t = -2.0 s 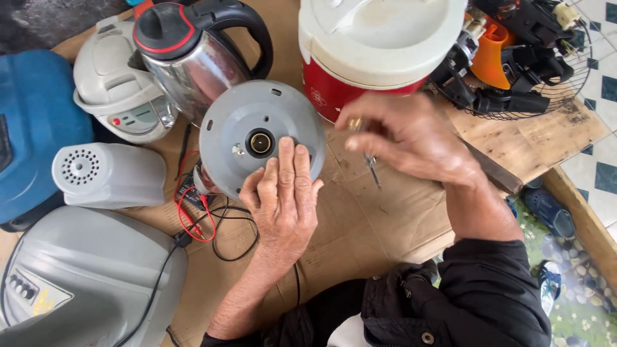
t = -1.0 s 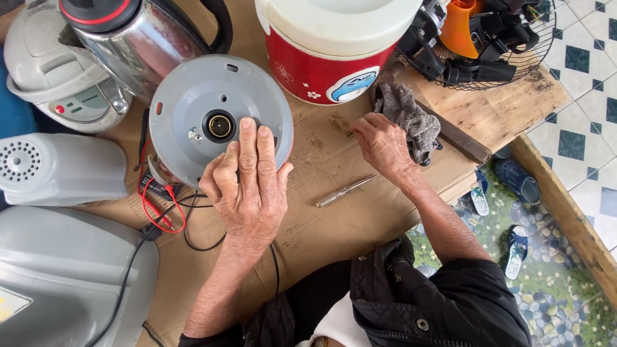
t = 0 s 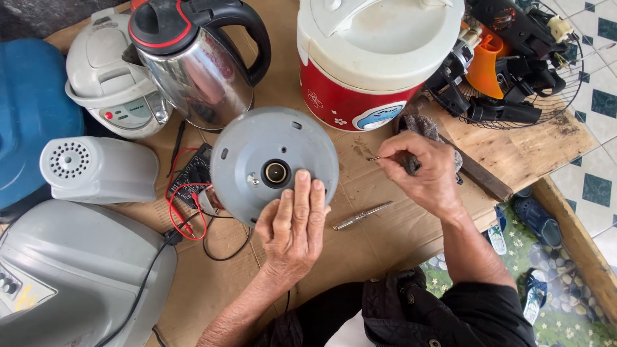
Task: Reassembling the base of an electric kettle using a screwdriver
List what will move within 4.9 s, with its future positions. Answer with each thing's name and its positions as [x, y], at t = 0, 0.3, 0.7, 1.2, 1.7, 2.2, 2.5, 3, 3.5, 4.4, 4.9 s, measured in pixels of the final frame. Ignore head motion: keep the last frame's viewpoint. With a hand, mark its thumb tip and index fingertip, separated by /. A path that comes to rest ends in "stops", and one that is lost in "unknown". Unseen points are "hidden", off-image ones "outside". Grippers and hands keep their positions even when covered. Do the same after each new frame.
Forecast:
pink electric kettle with gray base: [275, 171] [284, 171] [286, 169] [285, 165] [277, 159] [257, 146] [256, 145] [252, 140] [247, 127] [253, 125] [247, 123]
clear tester screwdriver with brass cap: [362, 216] [362, 216] [362, 216] [362, 216] [362, 216] [362, 216] [362, 216] [346, 227] [371, 187] [263, 49] [228, 79]
small metal screw: [372, 158] hidden hidden hidden hidden hidden hidden [243, 112] [243, 112] [241, 100] hidden
left hand: [329, 210]/[320, 181] [331, 214]/[327, 187] [323, 202]/[329, 184] [320, 197]/[327, 180] [328, 201]/[319, 173] [312, 191]/[297, 154] [312, 189]/[298, 154] [313, 182]/[290, 147] [303, 155]/[282, 126] [313, 162]/[288, 127] [308, 158]/[283, 122]
right hand: [376, 158]/[378, 154] [317, 152]/[306, 160] [305, 125]/[305, 147] [309, 128]/[317, 151] [291, 120]/[294, 125] [259, 116]/[270, 116] [260, 121]/[267, 114] [349, 235]/[339, 218] [367, 202]/[360, 184] [263, 38]/outside [232, 80]/[210, 77]

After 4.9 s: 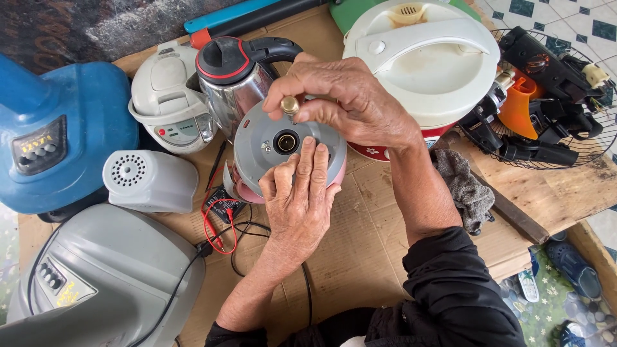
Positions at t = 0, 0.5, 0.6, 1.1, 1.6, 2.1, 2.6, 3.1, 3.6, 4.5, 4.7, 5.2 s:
pink electric kettle with gray base: [288, 146] [296, 151] [299, 155] [306, 161] [306, 161] [296, 157] [301, 158] [304, 159] [300, 157] [297, 158] [301, 159] [292, 157]
clear tester screwdriver with brass cap: [290, 109] [286, 95] [301, 101] [317, 124] [344, 116] [332, 141] [330, 138] [337, 135] [344, 152] [341, 141] [339, 130] [324, 142]
left hand: [341, 181]/[321, 147] [348, 190]/[331, 158] [351, 195]/[335, 162] [356, 197]/[346, 172] [355, 200]/[345, 170] [351, 197]/[332, 164] [354, 197]/[335, 166] [355, 197]/[338, 171] [355, 192]/[334, 177] [353, 194]/[331, 173] [354, 196]/[335, 167] [337, 183]/[327, 165]
right hand: [295, 110]/[271, 106] [273, 114]/[273, 81] [293, 118]/[281, 95] [294, 146]/[298, 109] [316, 116]/[325, 94] [333, 147]/[311, 125] [341, 144]/[319, 124] [332, 141]/[331, 125] [319, 167]/[325, 149] [333, 144]/[326, 134] [321, 130]/[327, 115] [320, 144]/[304, 135]

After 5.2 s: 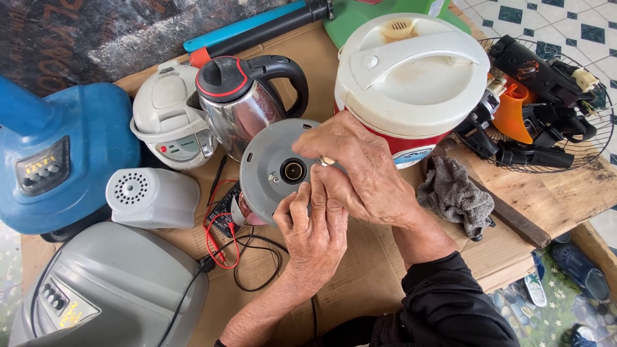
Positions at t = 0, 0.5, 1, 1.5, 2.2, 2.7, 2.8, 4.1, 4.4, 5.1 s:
clear tester screwdriver with brass cap: [324, 159] [332, 141] [327, 153] [346, 140] [346, 145] [324, 155] [328, 152] [298, 147] [333, 141] [339, 148]
left hand: [338, 195]/[327, 179] [356, 209]/[335, 177] [352, 203]/[331, 178] [356, 211]/[336, 178] [357, 211]/[338, 179] [353, 207]/[330, 176] [354, 208]/[330, 174] [350, 200]/[341, 191] [358, 212]/[337, 180] [358, 213]/[340, 180]
right hand: [321, 161]/[304, 152] [321, 123]/[326, 113] [315, 158]/[310, 142] [338, 148]/[344, 131] [339, 151]/[337, 139] [320, 158]/[300, 150] [320, 155]/[308, 142] [301, 145]/[286, 127] [327, 143]/[321, 127] [337, 145]/[332, 134]

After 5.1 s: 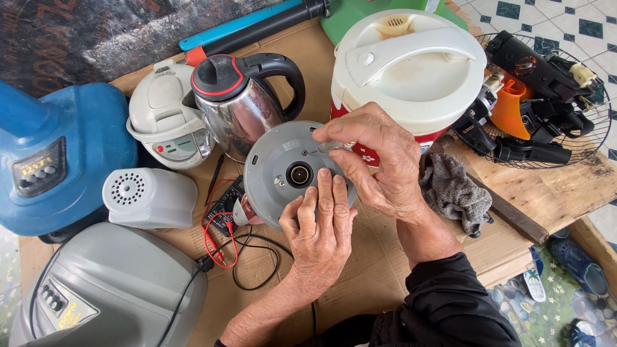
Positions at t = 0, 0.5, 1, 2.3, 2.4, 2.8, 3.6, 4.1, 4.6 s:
clear tester screwdriver with brass cap: [335, 146] [334, 145] [333, 146] [334, 151] [334, 151] [332, 150] [296, 142] [289, 135] [311, 139]
left hand: [355, 211]/[337, 178] [357, 211]/[336, 178] [355, 211]/[337, 179] [355, 210]/[337, 178] [356, 210]/[337, 178] [356, 209]/[338, 178] [354, 208]/[336, 196] [354, 204]/[340, 196] [352, 200]/[330, 188]
right hand: [333, 143]/[327, 132] [333, 144]/[324, 131] [333, 144]/[325, 133] [331, 150]/[323, 139] [332, 148]/[324, 140] [334, 148]/[317, 139] [292, 144]/[282, 124] [285, 139]/[277, 120] [288, 138]/[306, 130]

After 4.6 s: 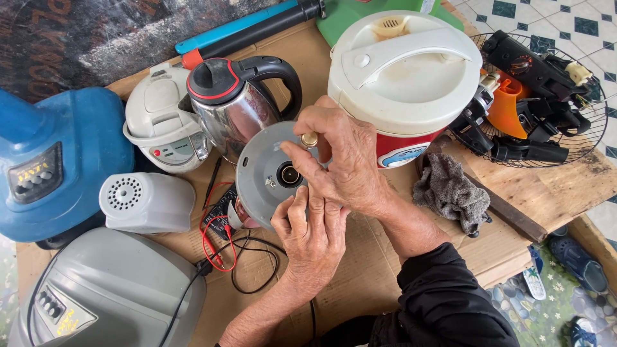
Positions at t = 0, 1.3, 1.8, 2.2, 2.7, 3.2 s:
clear tester screwdriver with brass cap: [308, 141] [293, 162] [382, 154] [365, 227] [347, 248] [347, 244]
left hand: [350, 200]/[328, 189] [326, 199]/[327, 182] [350, 208]/[325, 176] [344, 202]/[324, 174] [350, 203]/[325, 173] [350, 204]/[325, 171]
right hand: [284, 140]/[302, 131] [295, 147]/[292, 149] [398, 144]/[429, 123] [375, 250]/[360, 253] [356, 280]/[360, 281] [366, 263]/[356, 258]

